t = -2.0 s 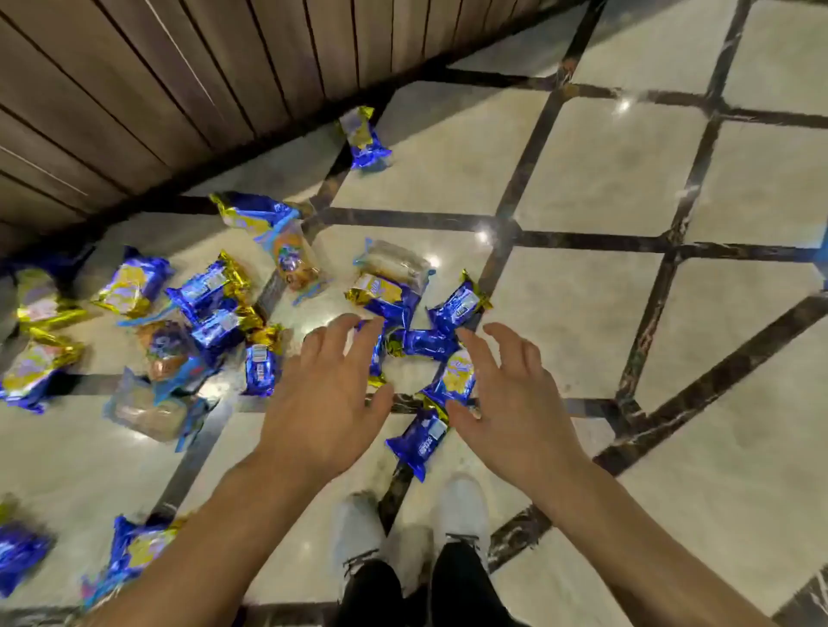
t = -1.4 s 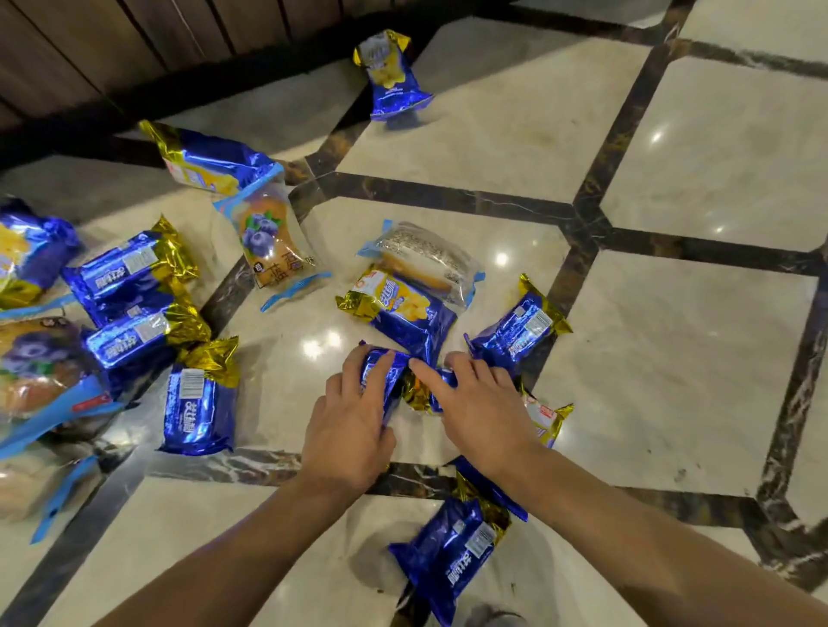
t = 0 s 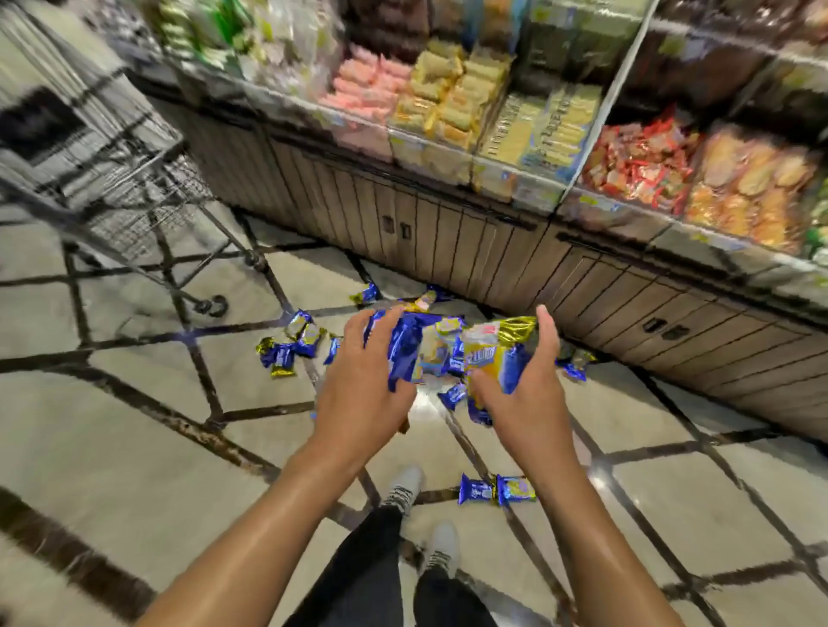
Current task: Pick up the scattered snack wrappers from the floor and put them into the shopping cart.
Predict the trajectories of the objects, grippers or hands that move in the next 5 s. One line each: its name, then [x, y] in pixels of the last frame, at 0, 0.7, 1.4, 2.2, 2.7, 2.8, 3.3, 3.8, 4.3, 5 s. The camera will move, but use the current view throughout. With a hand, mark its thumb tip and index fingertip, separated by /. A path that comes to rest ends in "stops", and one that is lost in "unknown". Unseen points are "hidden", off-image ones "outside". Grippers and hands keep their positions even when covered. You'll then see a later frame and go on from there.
blue and gold snack packet: [401, 354] outside outside outside outside outside outside [102, 163] [133, 189] [79, 165]
blue and gold snack packet: [498, 362] [11, 428] outside outside outside outside outside [106, 155] [130, 179] [81, 153]
left hand: [402, 381]/[396, 306] outside outside outside outside outside outside [94, 166]/[104, 151] [122, 194]/[133, 178] [36, 79]/[58, 70]
right hand: [474, 372]/[542, 307] outside/[16, 342] outside outside outside outside outside/[9, 61] [113, 159]/[134, 156] [135, 186]/[149, 177] [54, 88]/[77, 83]

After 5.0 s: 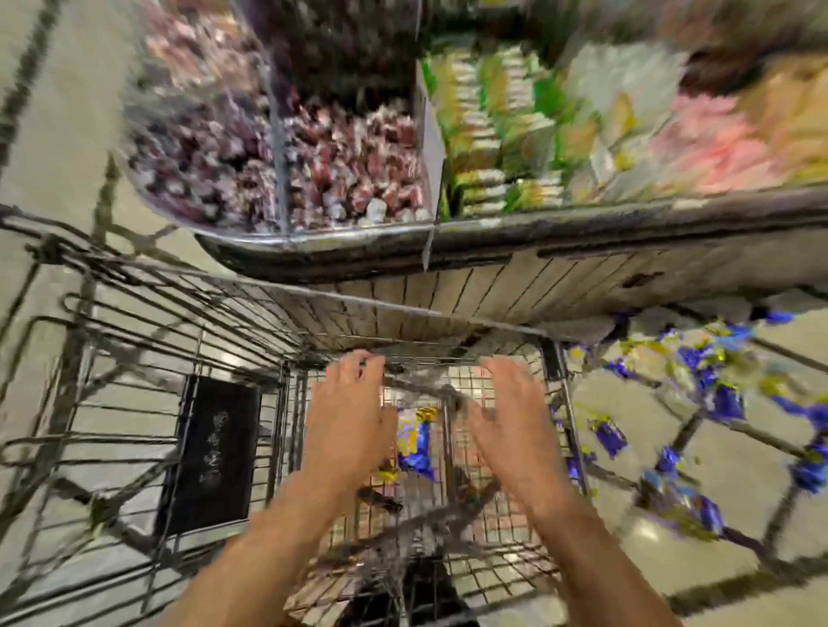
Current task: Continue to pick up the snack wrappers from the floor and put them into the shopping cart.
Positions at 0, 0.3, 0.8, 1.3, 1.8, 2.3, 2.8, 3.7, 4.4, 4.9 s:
left hand: [389, 403]/[382, 356] [576, 366]/[569, 276] outside outside outside outside outside outside outside outside
right hand: [469, 402]/[478, 364] [632, 405]/[658, 341] outside outside outside outside outside outside outside outside

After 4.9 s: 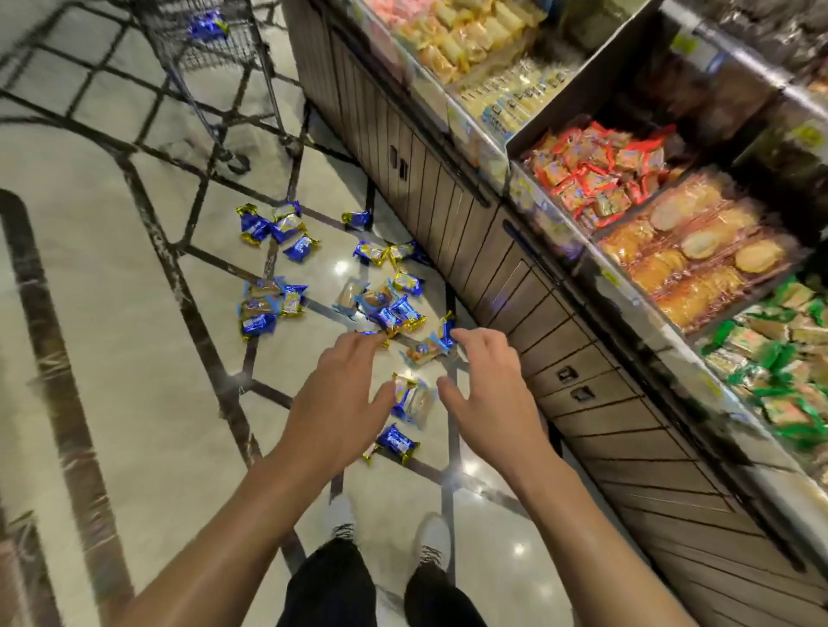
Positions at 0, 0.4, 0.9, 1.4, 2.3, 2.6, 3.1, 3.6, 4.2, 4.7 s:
blue and gold snack packet: [370, 451] [370, 451] [370, 451] [358, 446] [329, 431] [272, 456] outside outside outside outside
blue and gold snack packet: [397, 442] [397, 442] [397, 442] [390, 440] [372, 418] [337, 418] [123, 372] outside outside outside
left hand: [391, 376]/[383, 328] [364, 410]/[358, 380] [371, 448]/[363, 426] [357, 458]/[373, 435] [339, 442]/[318, 405] [287, 468]/[249, 416] [18, 437]/outside outside outside outside
right hand: [441, 375]/[449, 328] [415, 419]/[417, 385] [390, 447]/[387, 421] [391, 455]/[384, 432] [369, 434]/[369, 397] [336, 444]/[339, 383] [116, 397]/[107, 326] outside outside outside

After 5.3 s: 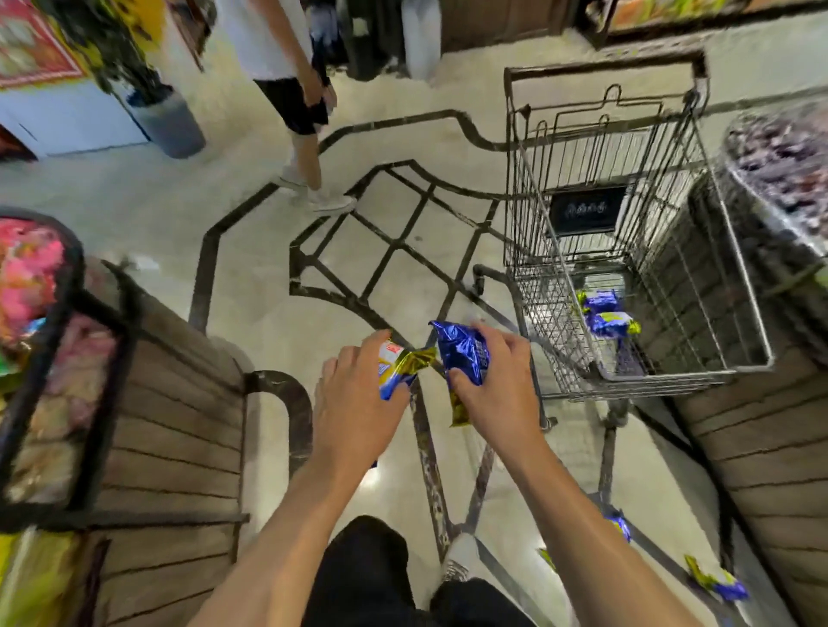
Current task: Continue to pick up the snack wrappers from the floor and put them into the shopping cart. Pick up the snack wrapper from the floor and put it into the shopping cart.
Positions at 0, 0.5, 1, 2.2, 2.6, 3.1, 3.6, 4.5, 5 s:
blue and gold snack packet: [396, 367] [455, 214] [549, 166] [651, 313] [627, 345] [630, 337] [627, 339] [627, 339] hidden
blue and gold snack packet: [463, 358] [507, 230] [591, 198] [661, 346] [634, 373] [639, 362] [635, 364] [635, 364] hidden
left hand: [403, 380]/[386, 330] [459, 224]/[452, 184] [549, 176]/[556, 146] [655, 319]/[663, 301] [638, 353]/[638, 332] [643, 343]/[645, 329] [681, 276]/[701, 275] [700, 594]/outside outside
right hand: [453, 367]/[474, 317] [499, 229]/[526, 199] [583, 195]/[616, 175] [657, 334]/[690, 343] [631, 361]/[658, 375] [639, 349]/[663, 365] [693, 307]/[714, 313] outside outside

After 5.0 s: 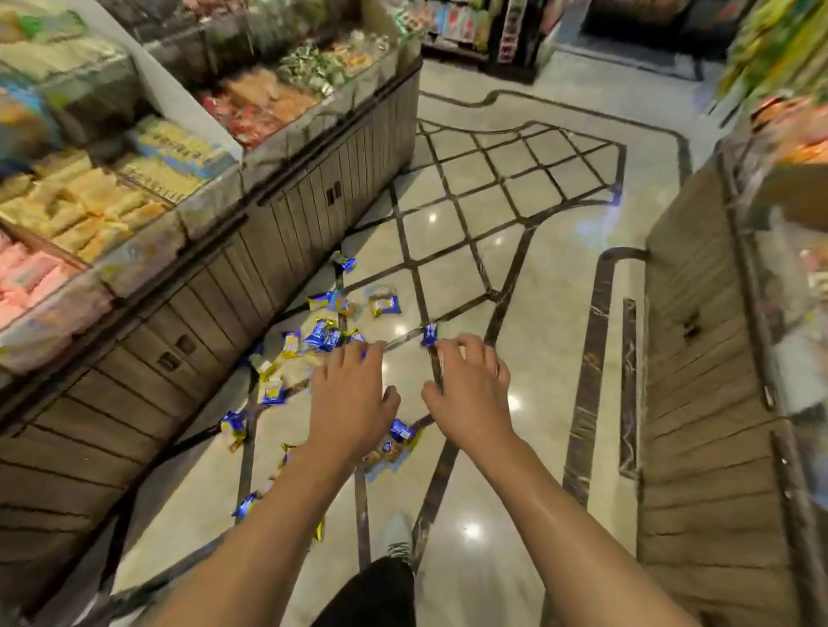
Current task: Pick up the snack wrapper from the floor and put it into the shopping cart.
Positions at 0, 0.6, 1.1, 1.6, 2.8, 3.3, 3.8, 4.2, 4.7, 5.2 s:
blue and gold snack packet: [384, 305] [384, 305] [384, 305] [384, 305] [384, 305] [384, 305] [382, 305] [376, 288] [389, 175] [410, 131]
clear bread packet with light blue ends: [382, 293] [382, 293] [382, 293] [382, 293] [382, 293] [382, 293] [380, 297] [374, 275] [381, 167] [397, 129]
left hand: [394, 382]/[379, 338] [463, 242]/[451, 218] [457, 180]/[438, 166] [413, 150]/[393, 146] [383, 189]/[365, 197] [382, 269]/[365, 277] [384, 300]/[369, 305] [378, 286]/[363, 288] [390, 174]/[372, 176] [408, 134]/[391, 127]
right hand: [430, 381]/[439, 341] [495, 236]/[499, 217] [482, 168]/[476, 154] [431, 140]/[419, 128] [382, 176]/[367, 176] [378, 259]/[364, 259] [380, 298]/[365, 296] [373, 277]/[358, 276] [383, 165]/[360, 163] [400, 127]/[376, 125]

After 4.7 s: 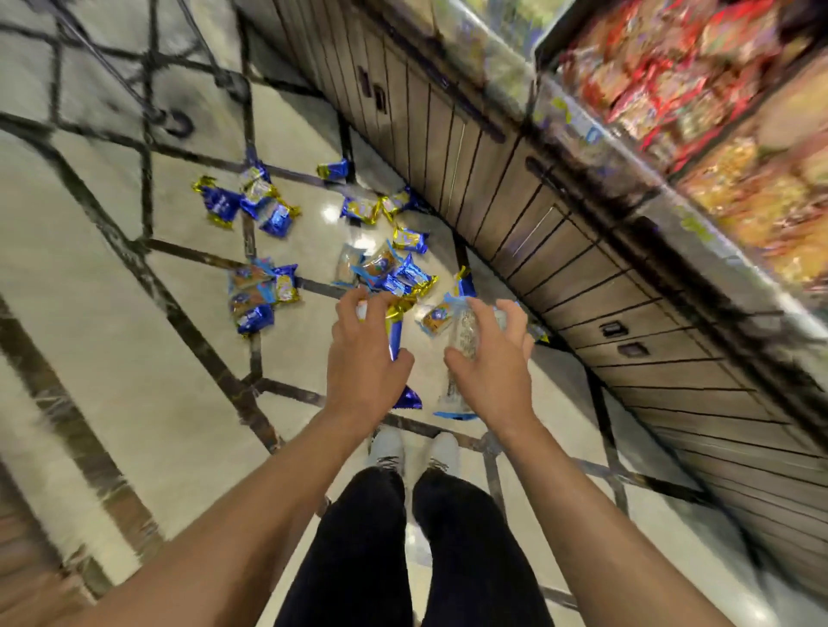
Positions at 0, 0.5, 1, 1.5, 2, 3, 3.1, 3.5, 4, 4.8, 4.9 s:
blue and gold snack packet: [392, 346] [320, 377] [91, 507] outside outside outside outside outside outside outside outside
clear bread packet with light blue ends: [466, 357] [403, 373] [208, 466] outside outside outside outside outside outside outside outside
left hand: [404, 355]/[393, 301] [338, 380]/[308, 301] [117, 502]/[26, 434] outside outside outside outside outside outside outside outside
right hand: [451, 354]/[468, 301] [385, 370]/[393, 284] [190, 461]/[164, 366] outside outside outside outside outside outside outside outside

